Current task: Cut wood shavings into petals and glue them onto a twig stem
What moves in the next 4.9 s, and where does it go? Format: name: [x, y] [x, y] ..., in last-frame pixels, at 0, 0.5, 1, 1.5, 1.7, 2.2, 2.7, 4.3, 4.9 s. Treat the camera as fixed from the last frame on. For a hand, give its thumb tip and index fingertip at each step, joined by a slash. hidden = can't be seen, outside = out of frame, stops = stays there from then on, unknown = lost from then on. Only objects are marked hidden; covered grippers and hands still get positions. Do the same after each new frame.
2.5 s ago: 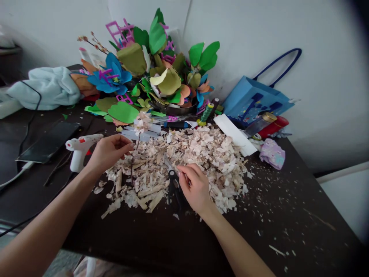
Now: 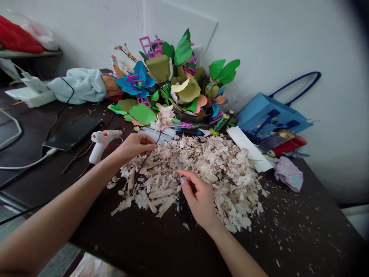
right hand: [183, 179]/[176, 171] [159, 145]/[158, 133] [156, 143]/[157, 130] [155, 142]/[158, 128] [155, 143]/[159, 129] [155, 144]/[158, 130] [157, 145]/[158, 132] [161, 145]/[160, 140] [169, 163]/[165, 163]

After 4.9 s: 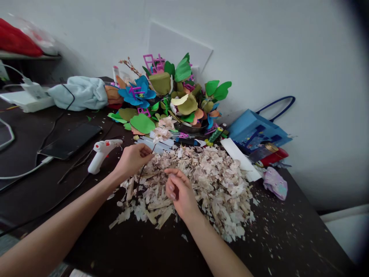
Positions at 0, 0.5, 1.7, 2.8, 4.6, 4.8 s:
left hand: [154, 156]/[151, 156] [154, 152]/[149, 151] [157, 150]/[152, 151] [154, 147]/[150, 149] [155, 144]/[149, 149] [159, 150]/[154, 150]
right hand: [171, 174]/[166, 174] [172, 177]/[167, 178] [174, 177]/[170, 178] [175, 177]/[171, 177] [177, 171]/[181, 183] [180, 183]/[179, 176]

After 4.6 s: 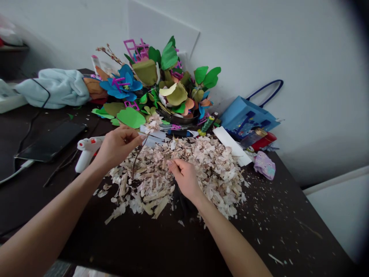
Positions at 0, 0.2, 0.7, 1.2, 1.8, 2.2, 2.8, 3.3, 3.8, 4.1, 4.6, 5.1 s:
black-handled scissors: [179, 191] [179, 191] [179, 191] [182, 184] [196, 178] [222, 170] [248, 177] [259, 181] [267, 191] [275, 190] [279, 189] [280, 189]
left hand: [144, 138]/[139, 144] [149, 144]/[143, 143] [149, 142]/[148, 141] [149, 142]/[147, 143] [152, 145]/[150, 146] [157, 151]/[155, 152] [175, 170]/[176, 170] [175, 173]/[175, 175] [172, 168]/[168, 171] [173, 164]/[173, 159] [180, 191]/[186, 187] [182, 188]/[181, 191]
right hand: [168, 162]/[173, 174] [173, 174]/[171, 167] [181, 198]/[187, 191] [180, 202]/[187, 197] [194, 195]/[198, 198] [211, 184]/[200, 185] [234, 180]/[211, 184] [227, 179]/[213, 182] [220, 184]/[209, 184] [229, 182]/[217, 182] [233, 179]/[220, 180] [235, 178]/[220, 180]

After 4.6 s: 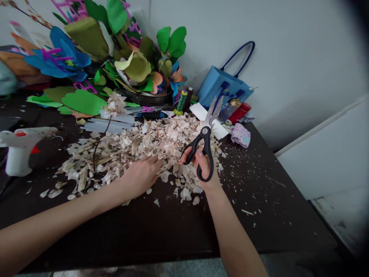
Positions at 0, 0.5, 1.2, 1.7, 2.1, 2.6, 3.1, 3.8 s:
black-handled scissors: [205, 138] [206, 137] [207, 136] [208, 136] [208, 136] [210, 135] [215, 133] [215, 134]
left hand: [153, 174]/[160, 169] [154, 171]/[154, 174] [139, 152]/[137, 153] [161, 151]/[160, 155] [154, 147]/[150, 152] [141, 146]/[139, 150] [150, 139]/[148, 143] [161, 143]/[156, 147]
right hand: [196, 150]/[186, 153] [197, 148]/[187, 154] [200, 147]/[189, 153] [200, 148]/[190, 154] [201, 146]/[190, 153] [202, 146]/[192, 150] [207, 143]/[196, 148] [208, 143]/[197, 147]

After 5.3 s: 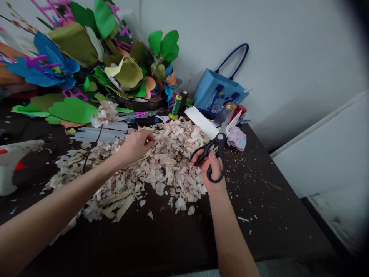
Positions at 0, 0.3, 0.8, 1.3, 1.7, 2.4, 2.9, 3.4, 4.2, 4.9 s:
black-handled scissors: [219, 142] [219, 143] [221, 143] [221, 143] [221, 143] [212, 144] [187, 154] [184, 155] [183, 158] [188, 155]
broad pale wood shaving: hidden hidden hidden hidden hidden [160, 157] [148, 160] [153, 175] [155, 176] [155, 180]
left hand: [153, 143]/[153, 144] [159, 146]/[161, 146] [181, 178]/[182, 179] [188, 175]/[187, 176] [184, 171]/[185, 173] [156, 155]/[149, 160] [140, 158]/[136, 163] [140, 178]/[147, 180] [147, 180]/[148, 176] [141, 176]/[148, 180]
right hand: [211, 151]/[198, 156] [211, 151]/[198, 155] [212, 151]/[200, 156] [212, 152]/[200, 157] [213, 152]/[201, 156] [201, 155]/[192, 159] [170, 170]/[171, 167] [162, 177]/[166, 169] [163, 180]/[167, 171] [167, 172]/[169, 168]

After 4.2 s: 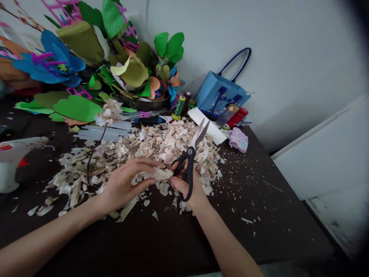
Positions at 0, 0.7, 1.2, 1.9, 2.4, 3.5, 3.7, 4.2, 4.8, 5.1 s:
black-handled scissors: [190, 157] [194, 155] [184, 158] [183, 158] [178, 160] [185, 158] stops
broad pale wood shaving: [162, 175] [161, 179] [160, 182] [161, 177] [158, 182] [161, 180] stops
left hand: [153, 179]/[156, 174] [148, 175]/[155, 179] [149, 176]/[155, 182] [159, 177]/[158, 170] [158, 179]/[158, 176] [159, 170]/[157, 176] [158, 168]/[159, 178] [160, 177]/[158, 174] [161, 179]/[155, 180] [161, 179]/[157, 179]
right hand: [169, 179]/[173, 170] [174, 171]/[175, 167] [165, 183]/[168, 174] [165, 184]/[169, 175] [161, 187]/[165, 178] [164, 182]/[169, 172] [164, 183]/[170, 173] [165, 178]/[170, 171] stops

